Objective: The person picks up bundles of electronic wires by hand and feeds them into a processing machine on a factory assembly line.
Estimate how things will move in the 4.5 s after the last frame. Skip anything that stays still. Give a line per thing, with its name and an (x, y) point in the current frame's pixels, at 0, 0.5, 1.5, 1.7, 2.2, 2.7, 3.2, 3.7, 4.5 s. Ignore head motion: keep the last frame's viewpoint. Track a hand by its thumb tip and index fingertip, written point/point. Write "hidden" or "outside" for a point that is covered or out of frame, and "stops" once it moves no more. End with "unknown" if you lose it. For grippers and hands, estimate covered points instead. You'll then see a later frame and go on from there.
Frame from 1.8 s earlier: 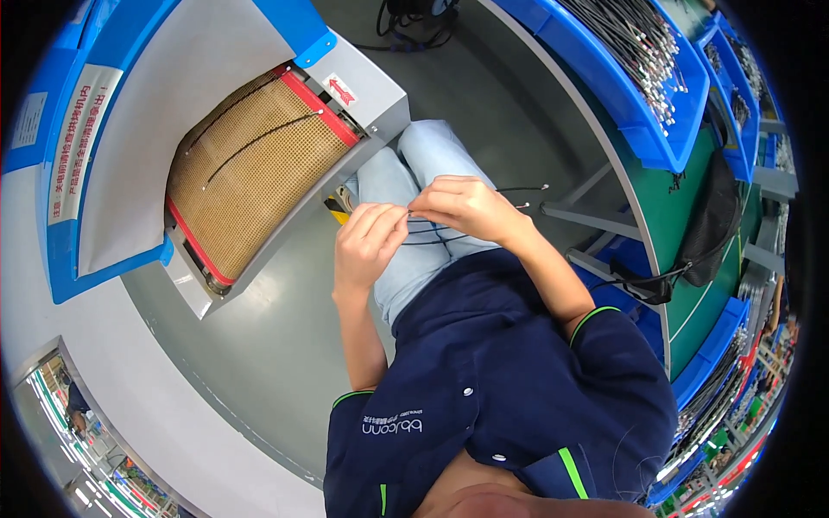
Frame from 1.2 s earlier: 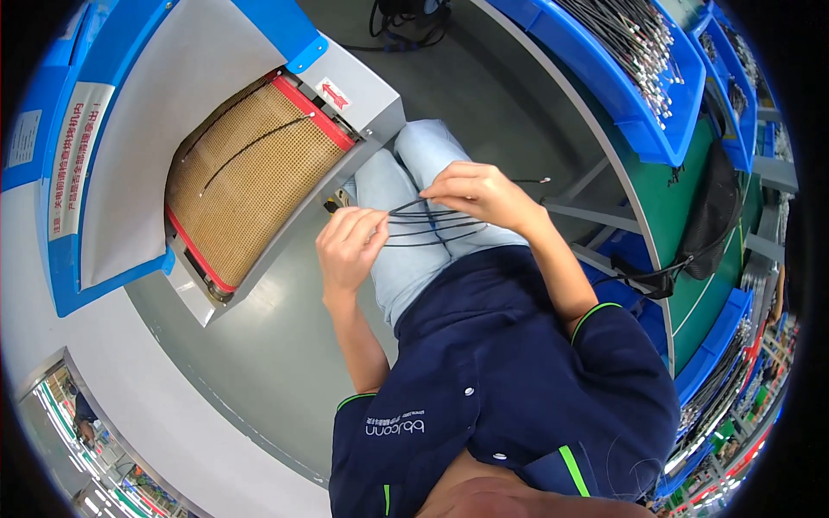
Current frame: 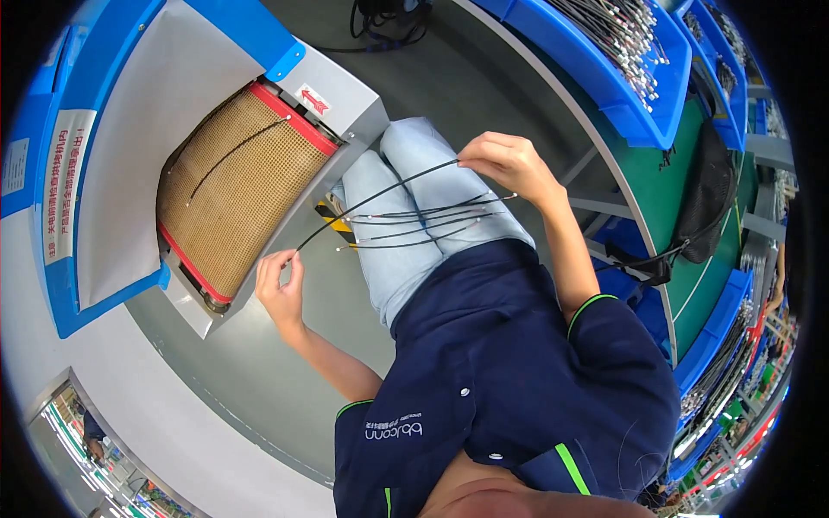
black cable with white connectors: (373, 197) (371, 202) (228, 199) (220, 194) (241, 173) stops
black cable with white connectors: (427, 210) (427, 210) (427, 210) (427, 210) (427, 210) (398, 214) (396, 198) (416, 202) (410, 203)
left hand: (294, 254)/(290, 251) (293, 258)/(289, 254) (172, 258)/(169, 256) (166, 255)/(162, 252) (247, 250)/(241, 239) (341, 229)/(335, 210) (336, 230)/(337, 223) (382, 221)/(381, 216) (376, 221)/(373, 212)
right hand: (464, 164)/(465, 157) (460, 172)/(461, 165) (264, 186)/(259, 181) (242, 187)/(237, 181) (391, 220)/(390, 214) (415, 214)/(418, 209) (455, 182)/(446, 173) (403, 213)/(399, 207) (393, 217)/(389, 210)

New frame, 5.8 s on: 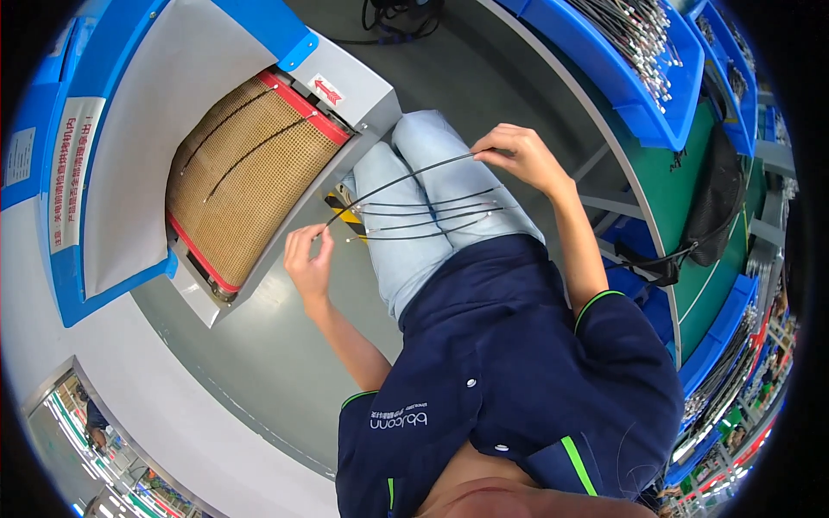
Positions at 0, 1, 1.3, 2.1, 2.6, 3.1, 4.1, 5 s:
black cable with white connectors: (395, 180) (385, 191) (384, 192) (272, 186) (241, 178) (233, 160) stops
black cable with white connectors: (427, 205) (427, 205) (427, 205) (427, 205) (427, 205) (350, 233) (353, 225) (341, 234)
left hand: (325, 230)/(321, 226) (307, 240)/(303, 236) (304, 243)/(300, 239) (188, 255)/(185, 253) (154, 260)/(145, 251) (256, 266)/(256, 258) (316, 250)/(317, 244) (318, 248)/(310, 241)
right hand: (477, 157)/(476, 149) (466, 162)/(469, 157) (462, 163)/(465, 159) (299, 176)/(297, 170) (241, 180)/(240, 170) (369, 237)/(371, 228) (354, 230)/(345, 224) (329, 245)/(326, 237)

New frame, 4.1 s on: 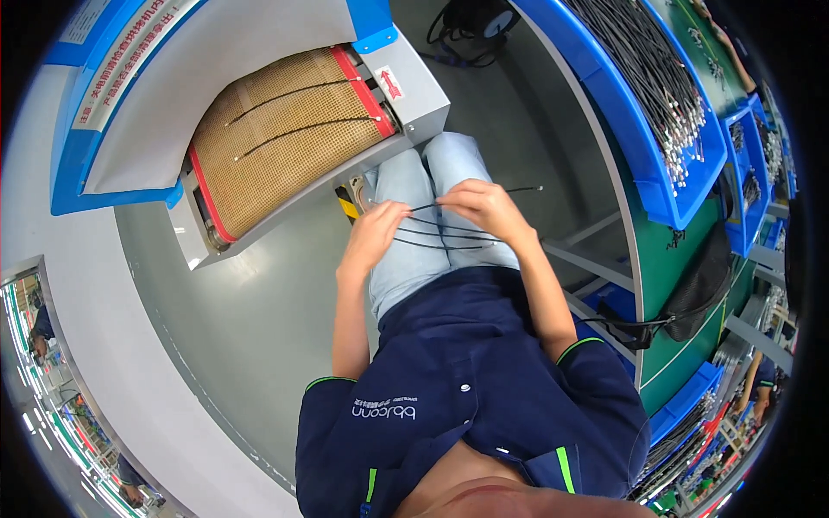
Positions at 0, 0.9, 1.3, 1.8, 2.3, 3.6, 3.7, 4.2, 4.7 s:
black cable with white connectors: (440, 203) (435, 208) (436, 206) (434, 191) (426, 178) (409, 186) (396, 179) (305, 136) (334, 121)
left hand: (402, 214)/(402, 209) (414, 210)/(414, 200) (422, 212)/(421, 204) (401, 204)/(400, 198) (376, 204)/(375, 199) (345, 200)/(343, 195) (325, 195)/(322, 190) (209, 174)/(205, 171) (310, 181)/(309, 170)
right hand: (448, 206)/(443, 198) (428, 209)/(428, 202) (444, 205)/(445, 199) (501, 186)/(502, 179) (531, 178)/(531, 170) (511, 177)/(512, 174) (500, 171)/(502, 167) (385, 121)/(389, 111) (505, 220)/(503, 202)

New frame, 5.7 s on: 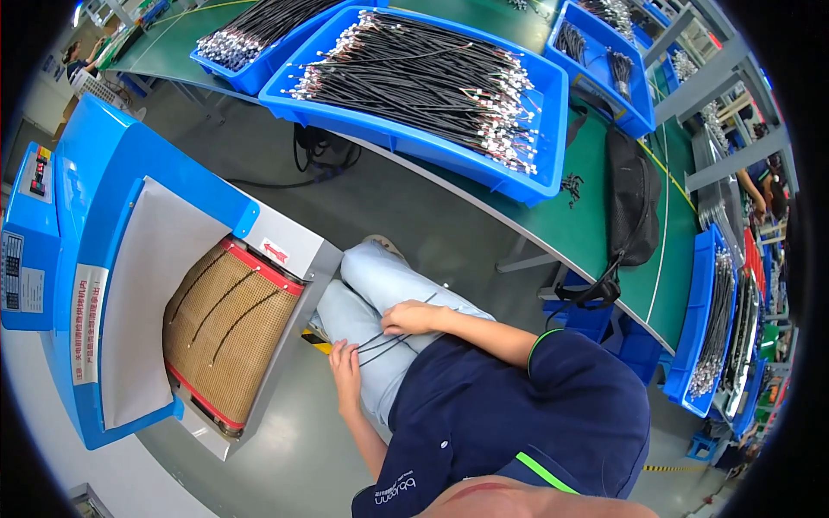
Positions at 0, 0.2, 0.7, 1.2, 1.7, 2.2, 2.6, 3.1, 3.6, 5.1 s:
black cable with white connectors: (395, 328) (389, 320) (398, 297) (374, 304) (371, 305) (364, 314) (360, 316) (354, 316) (344, 312) (320, 322)
left hand: (354, 351)/(353, 345) (340, 351)/(341, 349) (343, 333)/(343, 330) (317, 330)/(316, 329) (322, 333)/(320, 330) (320, 333)/(315, 330) (318, 333)/(314, 330) (316, 332)/(312, 330) (302, 338)/(298, 337) (275, 362)/(271, 361)
right hand: (390, 334)/(390, 328) (392, 319)/(388, 315) (362, 325)/(359, 321) (337, 317)/(331, 314) (330, 322)/(325, 319) (323, 329)/(321, 325) (324, 329)/(322, 325) (328, 324)/(325, 320) (330, 313)/(328, 310) (343, 295)/(345, 293)

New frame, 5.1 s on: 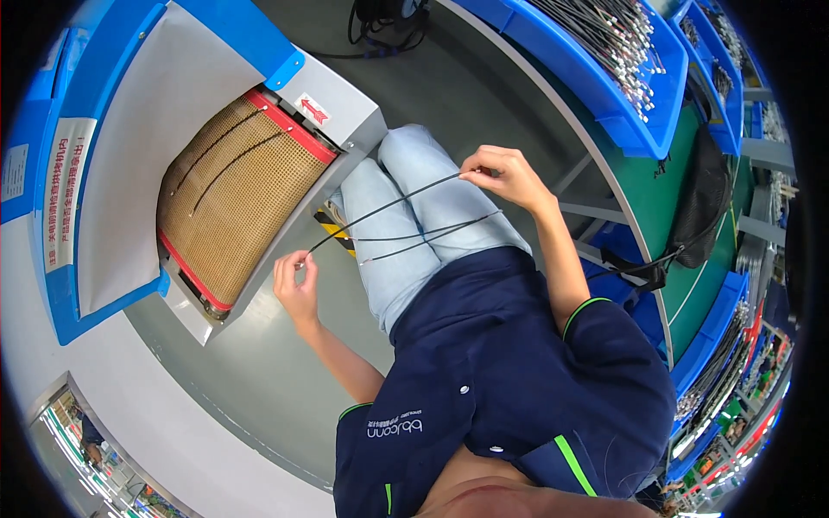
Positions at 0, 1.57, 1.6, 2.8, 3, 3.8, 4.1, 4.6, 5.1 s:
black cable with white connectors: (385, 206) (236, 183) stops
black cable with white connectors: (417, 236) (417, 236) (417, 236) (439, 215) (426, 212) stops
left hand: (308, 254)/(303, 252) (190, 297)/(177, 286) (191, 305)/(177, 293) (426, 233)/(423, 226) (401, 234)/(398, 228) (409, 231)/(401, 224) (410, 232)/(403, 224) (400, 230)/(396, 218) (394, 232)/(393, 227)
right hand: (462, 175)/(465, 172) (425, 215)/(417, 193) (456, 226)/(451, 206) (453, 229)/(447, 220) (443, 218)/(438, 211) (425, 224)/(418, 217) (422, 225)/(416, 220) stops

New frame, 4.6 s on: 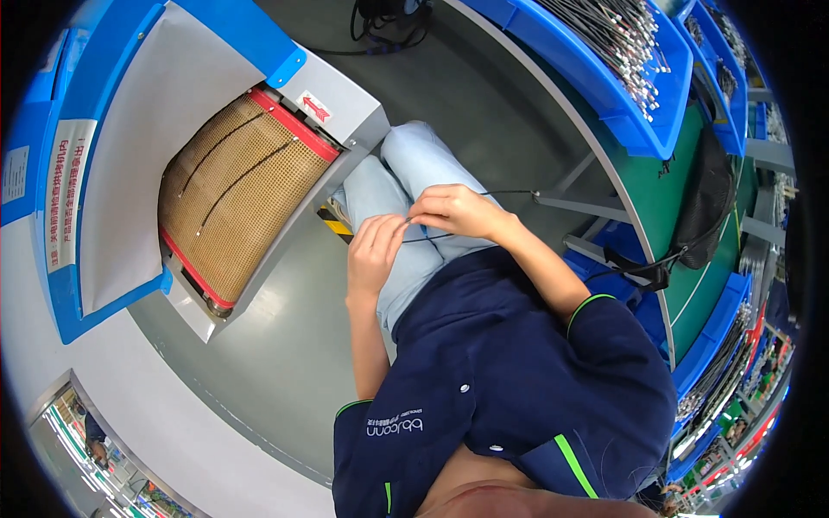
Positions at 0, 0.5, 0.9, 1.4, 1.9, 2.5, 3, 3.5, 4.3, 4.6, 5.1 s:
black cable with white connectors: (430, 210) (426, 214) (422, 210) (413, 205) (395, 205) (390, 210) (388, 221) (380, 228) (296, 225) (213, 221) (218, 221)
left hand: (403, 226)/(399, 214) (396, 229)/(395, 223) (377, 234)/(375, 229) unknown
right hand: (418, 223)/(414, 215) (422, 223)/(419, 215) (440, 210)/(428, 202) (448, 198)/(445, 190) (468, 177)/(466, 170) (463, 183)/(464, 178) (465, 196)/(464, 190) (456, 204)/(458, 198) (368, 197)/(366, 194) (264, 194)/(262, 192) (370, 246)/(366, 238)

